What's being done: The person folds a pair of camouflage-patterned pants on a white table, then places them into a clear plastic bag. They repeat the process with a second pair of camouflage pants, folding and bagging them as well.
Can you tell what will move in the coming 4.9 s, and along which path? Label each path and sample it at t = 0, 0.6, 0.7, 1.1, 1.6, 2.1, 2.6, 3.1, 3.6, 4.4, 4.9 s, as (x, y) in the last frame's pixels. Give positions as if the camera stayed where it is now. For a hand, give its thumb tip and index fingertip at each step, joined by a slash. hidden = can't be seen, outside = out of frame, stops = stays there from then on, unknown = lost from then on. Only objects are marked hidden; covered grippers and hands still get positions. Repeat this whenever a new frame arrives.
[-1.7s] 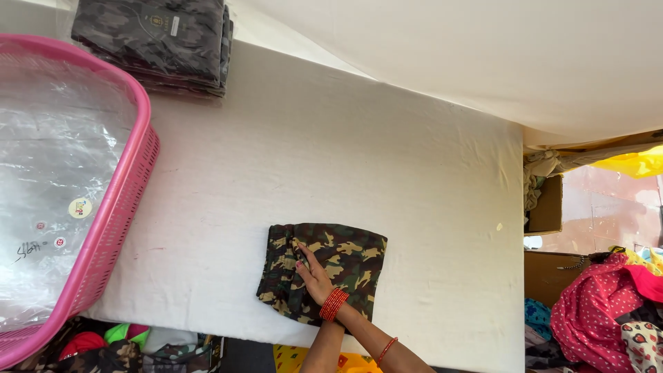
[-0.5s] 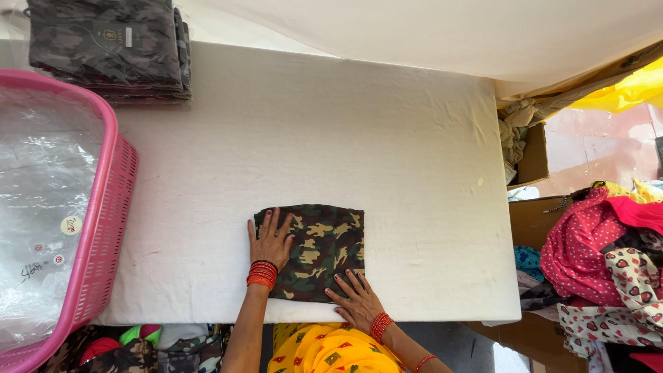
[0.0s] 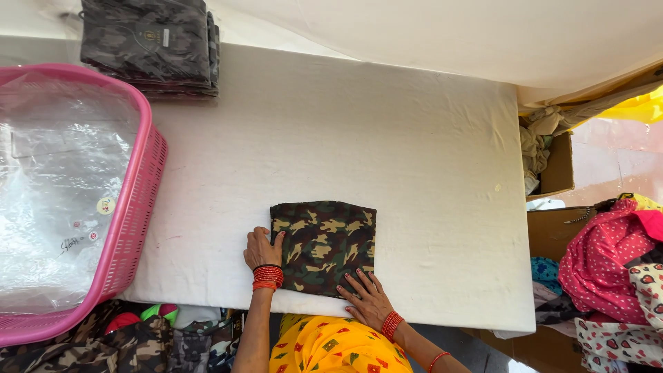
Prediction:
green camouflage pants: (323, 249) (323, 249) (323, 249) (323, 249) (321, 248) (352, 186) (346, 215) stops
left hand: (280, 233)/(265, 233) (276, 241)/(266, 229) (297, 238)/(289, 220) (311, 236)/(310, 214) (290, 220)/(265, 206) (289, 192)/(290, 180) (287, 241)/(298, 234) (334, 236)/(340, 213) (337, 223)/(333, 199) (336, 227)/(330, 206) (324, 192)/(318, 172)
right hand: (344, 308)/(337, 287) (344, 299)/(335, 280) (339, 285)/(335, 262) (332, 238)/(335, 214) (356, 224)/(377, 211) (393, 190)/(399, 180) (394, 256)/(386, 244) (344, 233)/(352, 210) (356, 237)/(371, 212) (368, 187)/(384, 169) (378, 270)/(398, 253)

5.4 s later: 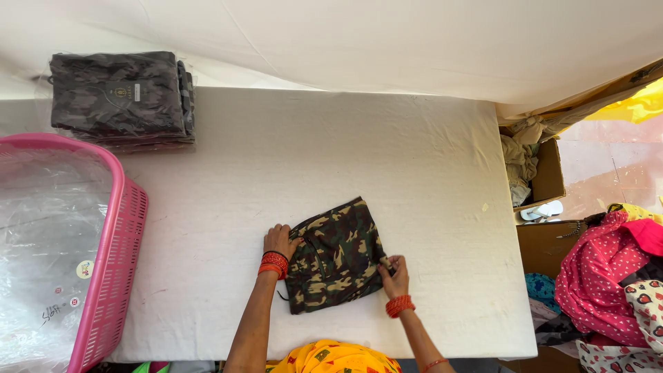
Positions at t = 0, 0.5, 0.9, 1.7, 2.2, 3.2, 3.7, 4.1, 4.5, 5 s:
green camouflage pants: (334, 257) (356, 243) (356, 242) (356, 242) (352, 241) (358, 239) (354, 236) (357, 236) (357, 241) (357, 241)
clear plastic bag with round sticker: (46, 267) (46, 267) (46, 267) (50, 261) (133, 246) (313, 213) (343, 209) (344, 214) (333, 230) (294, 260)
left hand: (300, 241)/(289, 235) (334, 274)/(317, 273) (185, 260)/(182, 257) (86, 305)/(76, 302) unknown
right hand: (380, 263)/(387, 259) (398, 216)/(410, 209) (391, 299)/(402, 280) (388, 300)/(393, 300) (393, 285)/(389, 272) (390, 278)/(400, 273) (374, 284)/(373, 275) (375, 293)/(375, 270) (402, 321)/(389, 308) (418, 298)/(412, 293)

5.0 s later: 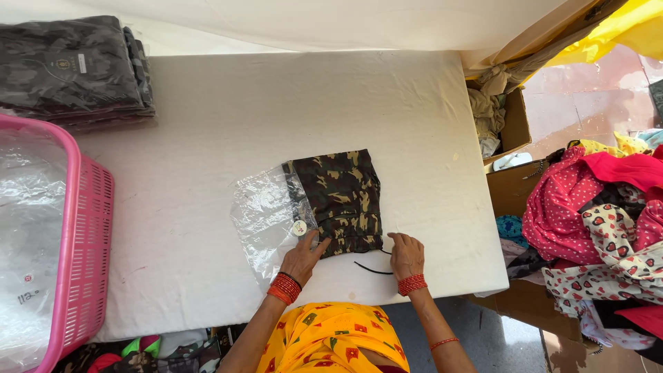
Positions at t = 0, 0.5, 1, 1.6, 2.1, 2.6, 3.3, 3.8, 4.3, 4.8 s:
clear plastic bag with round sticker: (273, 223) (275, 218) (249, 258) (251, 234) (248, 223) (282, 169) (242, 160) outside outside outside
clear plastic bag: hidden hidden hidden hidden hidden outside outside outside (97, 308) (219, 204)
left hand: (306, 260)/(326, 243) (287, 267)/(296, 248) (295, 305)/(286, 305) (183, 217)/(171, 212) (117, 216)/(112, 203) (92, 278)/(40, 264) outside (5, 349)/outside (119, 328)/(124, 318) (225, 240)/(223, 241)
right hand: (398, 246)/(392, 242) (316, 252)/(319, 220) (282, 244)/(260, 270) (309, 217)/(309, 220) (307, 195)/(302, 197) (321, 193)/(319, 194) (274, 181)/(271, 161) (65, 262)/(57, 266) (105, 263)/(66, 247) (296, 204)/(288, 203)

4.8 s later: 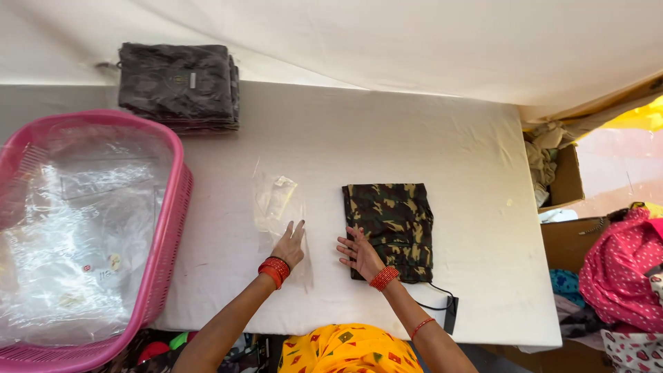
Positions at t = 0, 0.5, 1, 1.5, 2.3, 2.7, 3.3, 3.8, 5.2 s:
clear plastic bag: (282, 220) (324, 243) (308, 221) (299, 208) (296, 225) (288, 215) (270, 268) (260, 287) (292, 301)
left hand: (283, 255)/(281, 255) (318, 264)/(313, 261) (324, 264)/(328, 251) (339, 256)/(318, 237) (336, 281)/(331, 266) (326, 268)/(318, 257) (334, 264)/(334, 256) (338, 276)/(342, 260) (384, 272)/(379, 263)
right hand: (358, 230)/(347, 228) (356, 252)/(359, 237) (361, 256)/(353, 254) (350, 222)/(342, 210) (341, 277)/(329, 275) (413, 248)/(431, 233) (409, 253)/(423, 250) (410, 253)/(422, 230) (373, 255)/(400, 239)

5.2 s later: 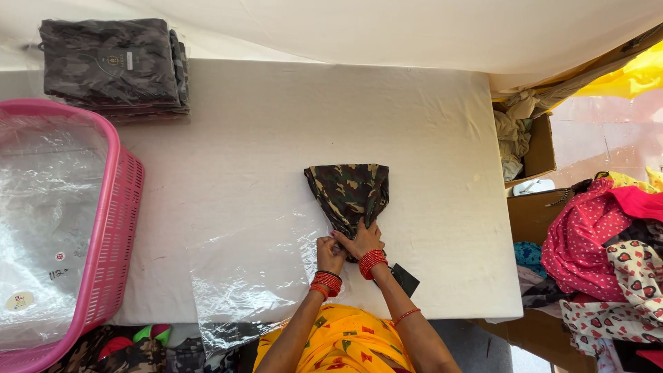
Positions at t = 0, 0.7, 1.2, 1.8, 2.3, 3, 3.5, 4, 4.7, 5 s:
green camouflage pants: (349, 202) (354, 201) (354, 213) (333, 245) (329, 255) (306, 225) (296, 200) (322, 220) (303, 213) (304, 214)
clear plastic bag: (254, 285) (252, 212) (251, 208) (241, 221) (266, 206) (271, 197) (288, 205) (301, 211) stops
left hand: (347, 251)/(343, 242) (308, 261)/(317, 237) (294, 257)/(306, 240) (292, 245)/(299, 223) (312, 249)/(325, 226) (319, 253)/(332, 230) (343, 260)/(357, 234) (352, 267)/(358, 241) (348, 268)/(355, 247) (348, 270)/(357, 241)
right hand: (334, 235)/(364, 217) (355, 237)/(364, 218) (379, 250)/(379, 226) (368, 279)/(363, 256) (363, 288)/(350, 266) (336, 259)/(330, 236) (317, 231)/(311, 207) (342, 257)/(345, 232) (306, 254)/(295, 240) (313, 236)/(306, 217)

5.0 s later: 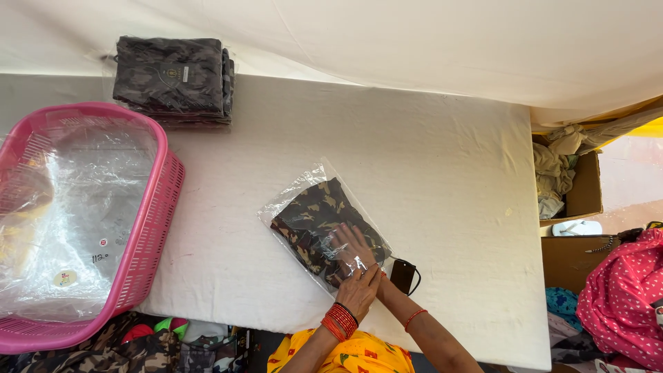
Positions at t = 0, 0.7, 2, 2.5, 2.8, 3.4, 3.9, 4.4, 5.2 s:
green camouflage pants: (327, 231) (329, 231) (320, 221) stops
left hand: (364, 295)/(377, 267) (371, 294)/(381, 270) (352, 295)/(376, 267) (356, 282)/(366, 264) (355, 285)/(366, 262) (357, 286)/(368, 263) (355, 303)/(368, 288) (338, 307)/(322, 298) (329, 287)/(335, 293)
right hand: (333, 254)/(329, 235) (324, 225)/(327, 200) (373, 278)/(364, 258) (399, 283)/(407, 277) (360, 262)/(359, 245) (350, 230)/(361, 208) (356, 257)/(354, 238) (381, 273)/(378, 261) (415, 244)/(410, 243)

